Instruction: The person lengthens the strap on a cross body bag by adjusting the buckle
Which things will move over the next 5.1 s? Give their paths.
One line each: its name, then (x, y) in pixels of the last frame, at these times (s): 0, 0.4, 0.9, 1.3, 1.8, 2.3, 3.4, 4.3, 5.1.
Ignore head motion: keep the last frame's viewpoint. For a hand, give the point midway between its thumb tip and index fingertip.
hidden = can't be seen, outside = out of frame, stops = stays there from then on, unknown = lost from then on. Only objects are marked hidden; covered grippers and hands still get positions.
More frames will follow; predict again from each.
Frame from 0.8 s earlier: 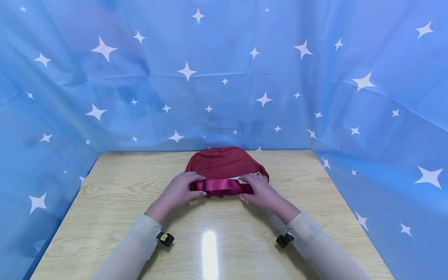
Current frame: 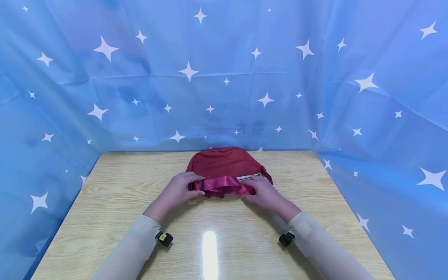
right hand: (246, 191) (253, 192) (262, 193) (248, 192) (231, 192) (237, 191) (241, 193) (232, 189) (246, 190)

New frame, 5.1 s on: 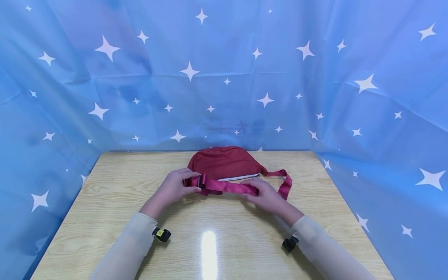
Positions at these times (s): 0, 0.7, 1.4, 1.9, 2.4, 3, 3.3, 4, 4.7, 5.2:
right hand: (246, 190) (224, 191) (235, 187) (227, 188) (210, 184) (214, 183) (218, 182) stops

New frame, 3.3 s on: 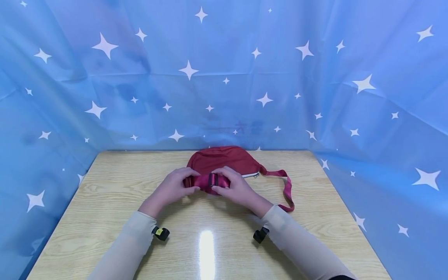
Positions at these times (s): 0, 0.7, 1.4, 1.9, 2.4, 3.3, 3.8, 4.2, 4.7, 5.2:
left hand: (205, 183) (207, 183) (209, 183) (207, 183) (210, 184) (210, 183) (214, 185) stops

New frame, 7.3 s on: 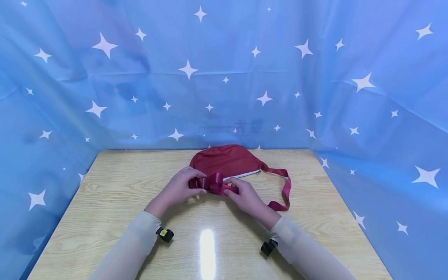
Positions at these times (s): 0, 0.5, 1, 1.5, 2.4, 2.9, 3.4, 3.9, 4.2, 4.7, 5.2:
left hand: (211, 185) (211, 186) (212, 186) (212, 186) (210, 186) (211, 185) (211, 183) (208, 183) (210, 182) (203, 179) (187, 181)
right hand: (228, 188) (238, 189) (244, 190) (223, 187) (235, 186) (238, 185) (212, 184) (212, 183) (209, 183) (220, 180) (230, 185)

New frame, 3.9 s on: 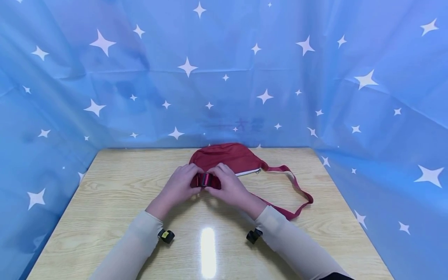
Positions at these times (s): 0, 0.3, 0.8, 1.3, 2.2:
left hand: (208, 182) (210, 181) (203, 179) (187, 180) (181, 184)
right hand: (212, 182) (209, 183) (220, 179) (230, 184) (225, 187)

